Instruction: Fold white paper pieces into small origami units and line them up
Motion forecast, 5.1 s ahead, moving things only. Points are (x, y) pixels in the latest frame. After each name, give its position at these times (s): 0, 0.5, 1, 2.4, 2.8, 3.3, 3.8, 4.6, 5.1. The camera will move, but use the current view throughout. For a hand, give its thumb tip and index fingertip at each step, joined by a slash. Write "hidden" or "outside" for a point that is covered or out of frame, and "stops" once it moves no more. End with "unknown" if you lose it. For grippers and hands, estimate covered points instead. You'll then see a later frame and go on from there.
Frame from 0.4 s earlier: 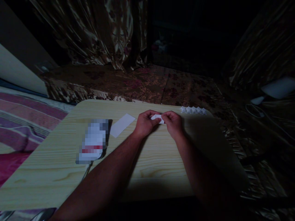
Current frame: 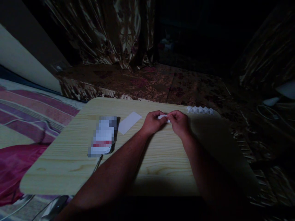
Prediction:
left hand: (168, 118)/(167, 119) (167, 119)/(166, 120) (167, 121)/(167, 121) (166, 121)/(164, 123) (166, 121)/(164, 124) (166, 119)/(163, 122) (164, 116)/(161, 119) (162, 116)/(162, 116) (161, 115)/(159, 107)

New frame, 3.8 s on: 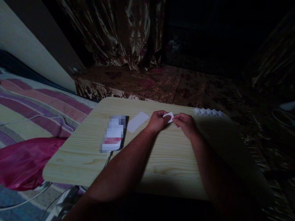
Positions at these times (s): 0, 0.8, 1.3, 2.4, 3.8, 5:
small folded white paper: (169, 117) (170, 122) (170, 115) (175, 115) stops
left hand: (172, 117)/(169, 119) (170, 117)/(170, 117) (168, 116)/(167, 108) (172, 116)/(171, 115) stops
right hand: (174, 119)/(174, 120) (174, 117)/(174, 118) (173, 119)/(176, 113) (178, 114)/(178, 117) (177, 115)/(177, 117) (176, 117)/(177, 120)

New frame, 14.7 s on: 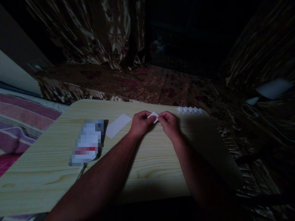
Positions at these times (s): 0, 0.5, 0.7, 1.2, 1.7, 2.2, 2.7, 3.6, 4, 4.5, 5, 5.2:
small folded white paper: (154, 117) (154, 116) (154, 116) (154, 120) (153, 121) (154, 123) (155, 118) stops

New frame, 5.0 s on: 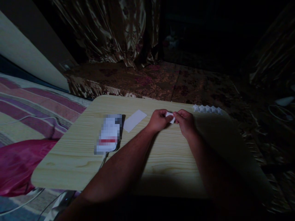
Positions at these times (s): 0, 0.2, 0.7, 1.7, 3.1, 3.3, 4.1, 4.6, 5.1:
left hand: (174, 117)/(170, 120) (174, 117)/(170, 119) (174, 117)/(170, 119) (175, 116)/(170, 119) (172, 113)/(169, 117) (172, 114)/(169, 117) (173, 117)/(171, 119) (171, 113)/(170, 112) (172, 115)/(172, 113)

